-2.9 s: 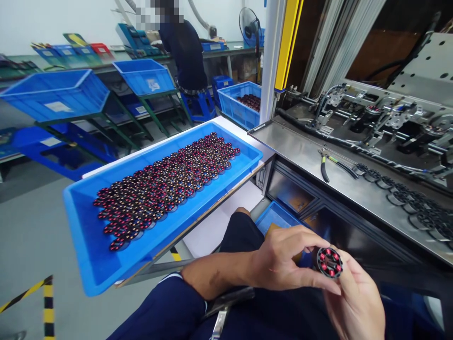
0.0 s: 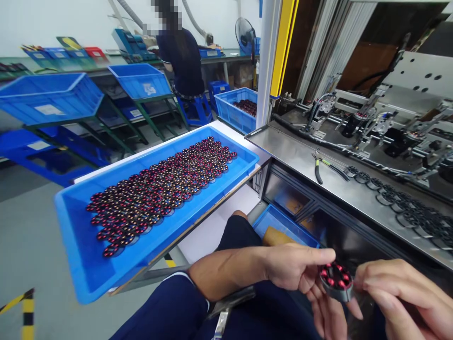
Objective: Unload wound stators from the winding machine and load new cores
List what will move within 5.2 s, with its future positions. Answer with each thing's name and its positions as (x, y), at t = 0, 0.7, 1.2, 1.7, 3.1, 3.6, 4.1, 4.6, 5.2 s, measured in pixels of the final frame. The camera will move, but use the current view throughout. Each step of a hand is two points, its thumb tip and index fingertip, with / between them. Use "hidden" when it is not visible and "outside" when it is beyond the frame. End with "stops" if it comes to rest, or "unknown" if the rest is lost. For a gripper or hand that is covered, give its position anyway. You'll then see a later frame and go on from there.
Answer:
stator wound with red wire: (337, 280) (347, 294) (342, 266) (335, 242) (330, 258) (330, 269) (310, 266) (276, 224) (273, 216)
left hand: (328, 246)/(334, 293) (341, 263)/(355, 304) (354, 310)/(343, 253) (339, 271)/(327, 242) (342, 288)/(340, 250) (322, 273)/(347, 267) (315, 276)/(328, 265) (284, 243)/(286, 218) (279, 216)/(282, 210)

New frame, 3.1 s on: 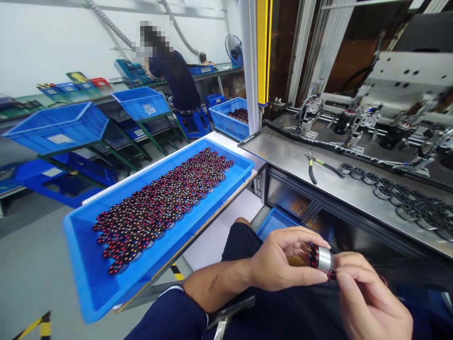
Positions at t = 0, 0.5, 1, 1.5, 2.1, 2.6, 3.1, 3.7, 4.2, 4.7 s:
stator wound with red wire: (322, 259) (320, 270) (301, 268) (267, 228) (263, 221) (273, 222) (291, 238) (290, 238) (292, 244) (292, 247)
green-handled wire cutters: (317, 165) (317, 165) (317, 165) (317, 165) (319, 167) (323, 247) (312, 281) stops
left hand: (332, 289)/(331, 249) (313, 275)/(335, 267) (306, 279)/(319, 266) (274, 247)/(277, 221) (266, 220)/(272, 214) (281, 236)/(282, 215) (300, 255)/(300, 230) (300, 257)/(299, 230) (296, 255)/(300, 241) (295, 258)/(300, 242)
right hand: (335, 273)/(337, 284) (335, 278)/(340, 295) (325, 294)/(324, 272) (311, 194)/(321, 184) (316, 171)/(320, 172) (317, 268)/(318, 245) (306, 293)/(308, 261) (309, 294)/(303, 265) (310, 292)/(310, 262) (308, 291)/(306, 262)

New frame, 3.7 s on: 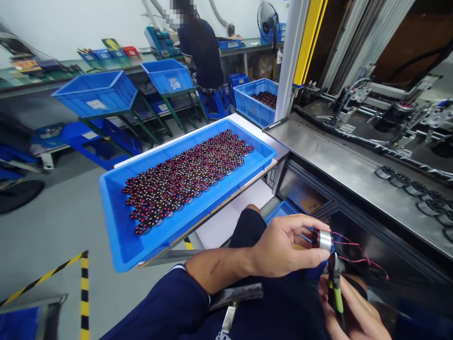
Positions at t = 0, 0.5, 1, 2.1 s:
stator wound with red wire: (322, 240) (326, 248) (327, 251) (326, 256)
left hand: (335, 264)/(332, 234) (331, 262)/(337, 247) (330, 264)/(338, 248) (326, 278)/(340, 264)
right hand: (330, 301)/(329, 271) (333, 300)/(344, 272) (329, 298)/(333, 268) unknown

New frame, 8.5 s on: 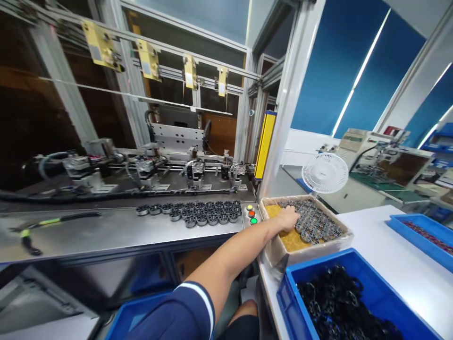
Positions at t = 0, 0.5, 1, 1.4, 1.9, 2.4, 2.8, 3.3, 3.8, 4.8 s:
left hand: (298, 226)/(298, 219) (299, 228)/(298, 222) outside/(267, 327) outside outside outside outside outside outside outside

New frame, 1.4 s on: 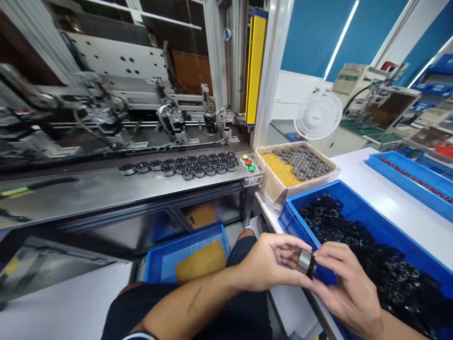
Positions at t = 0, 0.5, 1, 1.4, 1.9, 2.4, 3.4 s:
steel stator core: (304, 262) (297, 256) (295, 255) (293, 250) (283, 255) (290, 249) (293, 255)
black plastic end cap: (312, 265) (304, 260) (302, 259) (296, 256) (278, 257) (283, 249) (287, 253)
black plastic end cap: hidden hidden hidden hidden hidden (316, 253) (301, 258)
left hand: (314, 303)/(311, 254) (304, 301)/(304, 247) (303, 296)/(302, 245) (301, 263)/(306, 241) (301, 273)/(298, 238) (297, 294)/(300, 240) (300, 300)/(302, 246)
right hand: (312, 270)/(315, 262) (310, 265)/(306, 254) (310, 262)/(302, 252) (308, 251)/(308, 231) (341, 220)/(348, 228) (318, 258)/(316, 250) (309, 263)/(301, 253)

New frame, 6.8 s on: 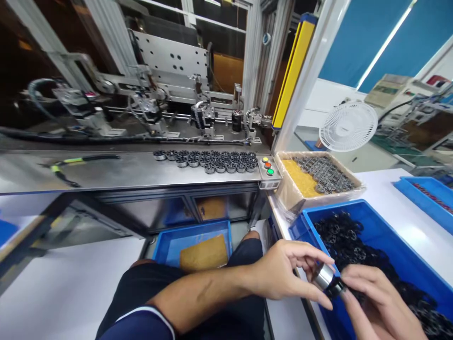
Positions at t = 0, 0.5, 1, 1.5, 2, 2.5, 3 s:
steel stator core: (323, 278) (320, 274) (315, 276) (322, 278) (303, 267) (319, 273) (317, 274)
black plastic end cap: (335, 286) (328, 280) (321, 285) (323, 286) (296, 267) (312, 268) (310, 270)
left hand: (335, 333)/(334, 266) (328, 332)/(327, 267) (320, 330)/(321, 268) (333, 296)/(340, 273) (323, 305)/(317, 262) (329, 318)/(327, 258) (328, 328)/(329, 264)
right hand: (344, 290)/(339, 280) (337, 291)/(333, 275) (333, 296)/(324, 282) (328, 274)/(330, 244) (361, 248)/(368, 256) (335, 279)/(328, 274) (329, 287)/(332, 269)

